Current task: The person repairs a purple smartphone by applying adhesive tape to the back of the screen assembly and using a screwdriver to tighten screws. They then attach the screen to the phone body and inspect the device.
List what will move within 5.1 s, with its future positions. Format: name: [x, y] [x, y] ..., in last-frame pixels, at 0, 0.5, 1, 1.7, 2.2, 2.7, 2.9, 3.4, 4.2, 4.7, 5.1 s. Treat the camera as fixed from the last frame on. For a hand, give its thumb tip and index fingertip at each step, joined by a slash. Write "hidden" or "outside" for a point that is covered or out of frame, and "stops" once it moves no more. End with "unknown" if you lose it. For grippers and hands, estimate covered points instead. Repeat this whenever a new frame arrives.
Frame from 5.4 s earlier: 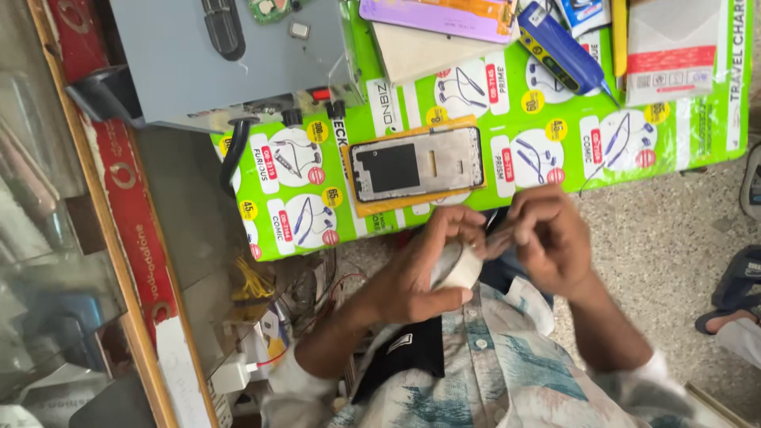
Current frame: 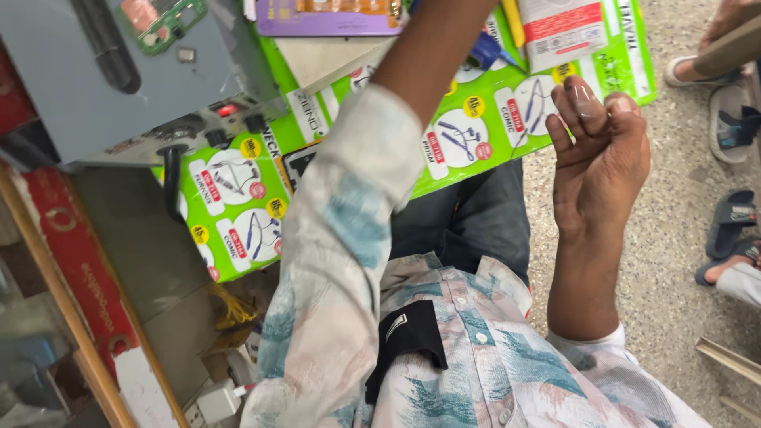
strip of clear tape: [583, 97] [495, 150] [456, 175] [449, 170] [448, 176] [446, 185] [455, 184] [440, 136] outside outside outside
right hand: [626, 106]/[608, 105] [535, 141]/[517, 141] [496, 167]/[491, 169] [490, 160]/[482, 163] [488, 164]/[477, 169] [488, 170]/[472, 173] [492, 170]/[479, 170] [479, 115]/[469, 119] outside outside outside

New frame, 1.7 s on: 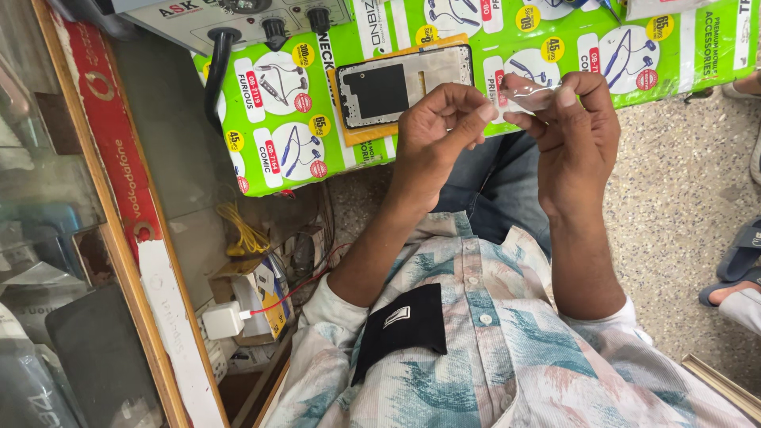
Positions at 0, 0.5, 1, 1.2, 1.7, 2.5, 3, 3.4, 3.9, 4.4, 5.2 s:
strip of clear tape: [523, 96] [517, 105] [512, 116] [524, 115] [520, 58] outside outside outside outside outside outside
left hand: [488, 114]/[484, 107] [480, 113]/[478, 111] [481, 122]/[479, 117] [486, 129]/[481, 111] [485, 63]/[482, 54] outside outside outside outside outside outside
right hand: [574, 89]/[561, 94] [564, 99]/[549, 104] [562, 105]/[542, 108] [568, 105]/[551, 106] [569, 40]/[555, 45] outside outside outside outside outside outside

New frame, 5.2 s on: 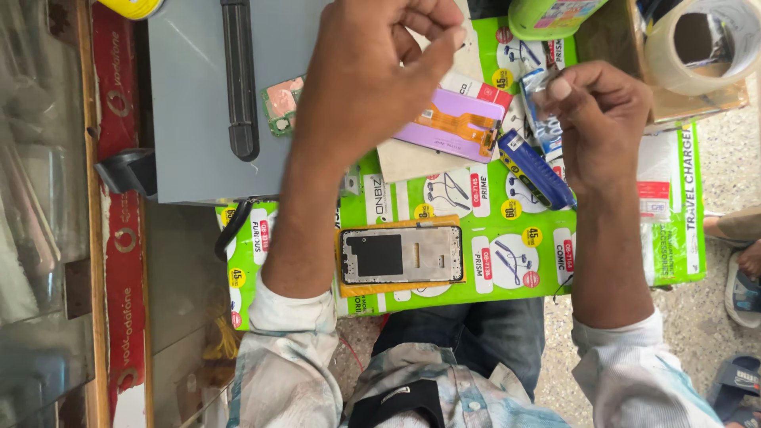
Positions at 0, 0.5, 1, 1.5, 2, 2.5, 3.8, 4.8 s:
strip of clear tape: [537, 93] [560, 86] [535, 87] [520, 96] [522, 106] [521, 114] [493, 135] [530, 149]
purple phone screen assembly: [438, 121] [431, 117] [440, 134] [444, 119] [444, 126] [446, 125] [424, 134] [424, 134]
left hand: [460, 38]/[451, 16] [457, 145]/[487, 97] [483, 162]/[481, 90] [487, 148]/[474, 58] [489, 153]/[479, 66] [490, 153]/[478, 69] [485, 121]/[477, 121] [485, 155]/[487, 145]
right hand: [561, 85]/[559, 87] [586, 68]/[578, 85] [557, 82]/[548, 84] [536, 81]/[536, 93] [532, 85]/[535, 87] [532, 84]/[538, 92] [505, 123]/[504, 127] [564, 141]/[573, 135]

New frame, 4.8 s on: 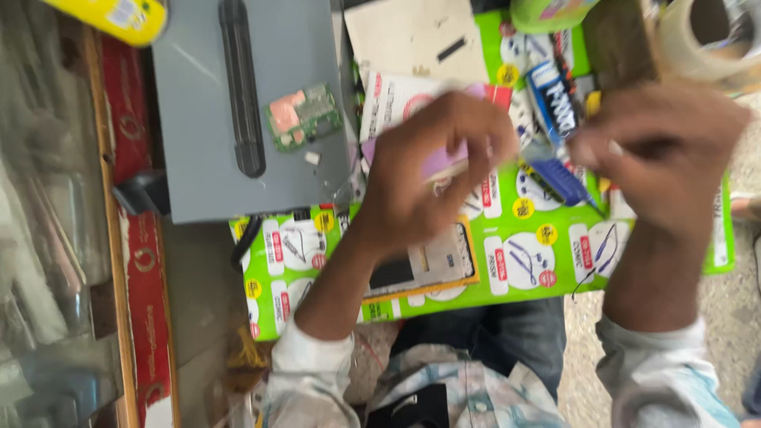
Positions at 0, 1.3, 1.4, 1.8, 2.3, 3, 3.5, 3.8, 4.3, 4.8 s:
strip of clear tape: [541, 151] hidden hidden [445, 55] [462, 24] [446, 20] [439, 28] [461, 59] [457, 59] [519, 81]
left hand: [494, 162]/[495, 152] outside/[433, 410] outside/[433, 415] [415, 61]/[422, 61] [386, 10]/[397, 32] [385, 12]/[411, 30] [397, 19]/[416, 27] [439, 45]/[438, 56] [432, 54]/[433, 44] [490, 153]/[475, 98]
right hand: [576, 140]/[586, 133] outside outside [616, 31]/[602, 65] [465, 27]/[480, 15] [459, 45]/[455, 32] [504, 1]/outside [514, 49]/[493, 27] [483, 56]/[487, 42] [536, 73]/[531, 74]

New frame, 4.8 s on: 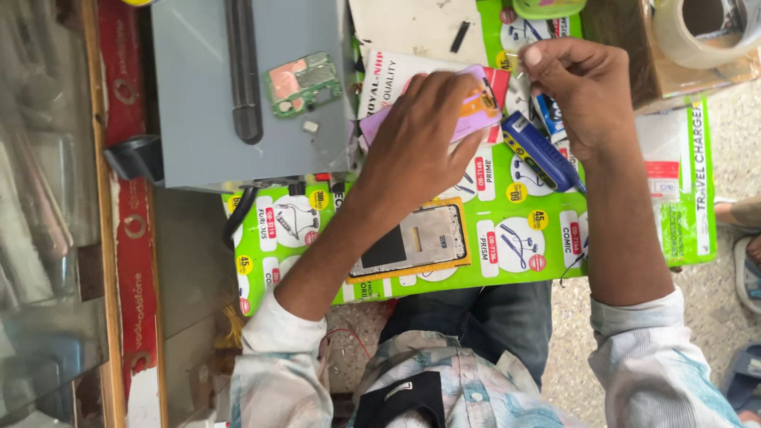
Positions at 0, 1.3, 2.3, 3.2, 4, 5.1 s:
strip of clear tape: [514, 62] [500, 84] [504, 91] [507, 93] stops
purple phone screen assembly: [438, 114] [456, 112] [460, 115] stops
left hand: [484, 129]/[471, 71] [475, 135]/[443, 76] [475, 142]/[445, 78] [476, 146]/[447, 80] [474, 153]/[448, 81] [474, 156]/[448, 84]
right hand: [531, 53]/[526, 55] [513, 76]/[514, 77] [521, 89]/[524, 86] [525, 89]/[525, 93] [531, 91]/[530, 96] [531, 90]/[530, 99]

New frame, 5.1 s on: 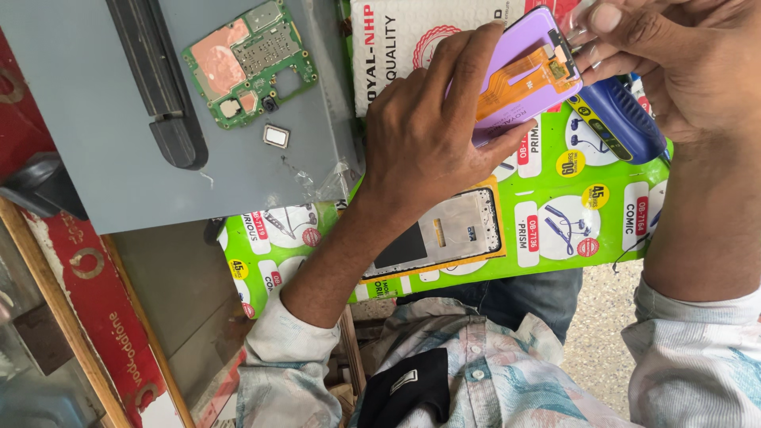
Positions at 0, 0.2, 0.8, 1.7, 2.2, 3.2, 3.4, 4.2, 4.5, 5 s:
strip of clear tape: [578, 24] [585, 21] [582, 24] [577, 27] [579, 27] [577, 33] [577, 32] [574, 41] stops
right hand: [617, 11]/[613, 28] [623, 13]/[617, 27] [620, 8]/[611, 29] [621, 17]/[609, 35] [616, 20]/[606, 40] [611, 23]/[595, 29] [611, 23]/[598, 29] [605, 29]/[597, 38] [606, 24]/[593, 32] [601, 30]/[598, 37]

